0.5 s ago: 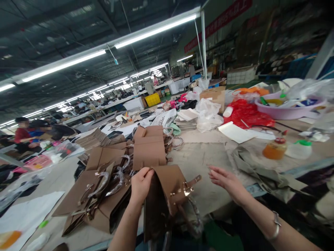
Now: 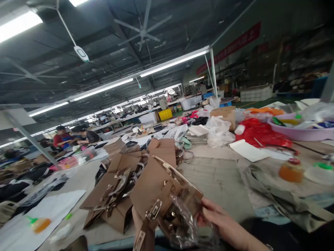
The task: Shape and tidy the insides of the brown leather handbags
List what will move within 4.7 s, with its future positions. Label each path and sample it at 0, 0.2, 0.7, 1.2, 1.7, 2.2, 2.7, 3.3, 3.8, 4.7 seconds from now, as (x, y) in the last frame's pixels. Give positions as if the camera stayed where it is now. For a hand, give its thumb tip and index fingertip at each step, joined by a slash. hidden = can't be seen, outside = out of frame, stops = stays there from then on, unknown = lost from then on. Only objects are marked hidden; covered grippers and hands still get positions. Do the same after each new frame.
brown leather handbag: (164, 197) (164, 204) (184, 208) (185, 210) (180, 203) (181, 203) (181, 203) (183, 202) stops
right hand: (202, 209)/(189, 200) (197, 219)/(185, 213) (199, 204)/(198, 201) (212, 224)/(206, 213) (177, 192)/(173, 189) (175, 196)/(173, 194) (177, 201)/(177, 204) (178, 199)/(177, 199) (181, 202)/(172, 201) (177, 199)/(176, 202)

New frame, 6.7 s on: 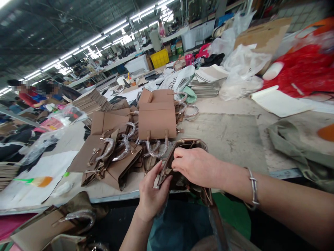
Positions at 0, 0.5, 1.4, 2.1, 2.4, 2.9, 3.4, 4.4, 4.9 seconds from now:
brown leather handbag: (186, 174) (184, 176) (188, 173) (185, 172) (188, 171) (188, 171) (186, 170) (201, 174) (198, 173)
left hand: (169, 177)/(160, 161) (168, 175)/(166, 164) (168, 176)/(168, 167) (170, 161)/(167, 168) (168, 161)/(165, 169) (178, 160)/(172, 153) (173, 145)/(169, 152) (181, 159)/(192, 148) (197, 161)/(199, 152)
right hand: (177, 167)/(179, 172) (173, 162)/(176, 166) (180, 148)/(183, 147) (180, 145)/(181, 147) (185, 142)/(185, 142) (183, 139)/(184, 142) (200, 147)/(197, 134) (219, 153)/(209, 136) (217, 153)/(203, 146)

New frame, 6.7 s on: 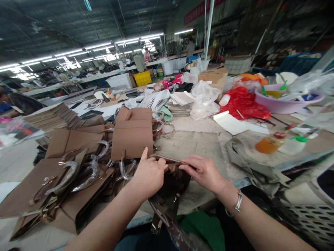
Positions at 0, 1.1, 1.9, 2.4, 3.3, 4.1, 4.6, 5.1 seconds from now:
left hand: (166, 165)/(162, 169) (174, 173)/(171, 177) (170, 165)/(168, 170) (169, 165)/(163, 169) (163, 162)/(160, 166) (157, 165)/(154, 169) (158, 160)/(155, 164) (156, 160)/(153, 163)
right hand: (183, 167)/(180, 165) (186, 169)/(181, 158) (179, 168)/(175, 165) (178, 164)/(179, 171) (176, 170)/(176, 170) (174, 161)/(181, 169) (173, 166)/(179, 173) (162, 167)/(172, 168)

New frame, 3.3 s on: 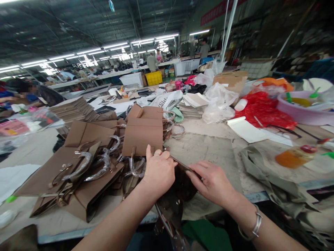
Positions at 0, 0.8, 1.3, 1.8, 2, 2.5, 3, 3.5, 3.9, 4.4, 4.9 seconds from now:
brown leather handbag: (175, 193) (173, 189) (174, 191) (176, 190) (176, 190) (177, 189) (180, 198) (181, 196) (180, 194) (178, 194) (176, 193)
left hand: (175, 163)/(171, 167) (169, 165)/(166, 169) (170, 161)/(166, 164) (168, 160)/(165, 163) (168, 160)/(165, 163) (168, 164)/(166, 159) (168, 174)/(172, 171) (173, 164)/(171, 167) (172, 164)/(170, 167) (167, 166)/(166, 168) (164, 164)/(164, 167)
right hand: (189, 173)/(188, 173) (187, 163)/(193, 172) (185, 168)/(192, 176) (174, 168)/(184, 170) (176, 164)/(182, 168) (173, 158)/(179, 162) (186, 168)/(189, 173) (179, 167)/(185, 169) (179, 162)/(184, 168) (177, 164)/(183, 165) (174, 160)/(178, 164)

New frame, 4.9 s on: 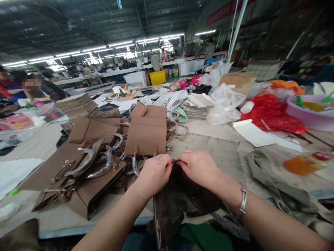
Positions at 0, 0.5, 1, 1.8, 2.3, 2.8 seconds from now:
left hand: (168, 165)/(169, 169) (167, 170)/(164, 171) (162, 174)/(161, 167) (164, 168)/(164, 169) (166, 167)/(163, 172) (161, 170)/(163, 168)
right hand: (179, 162)/(183, 166) (180, 162)/(179, 162) (177, 163)/(176, 166) (172, 167)/(172, 166) (172, 165)/(173, 167) (172, 164)/(167, 164)

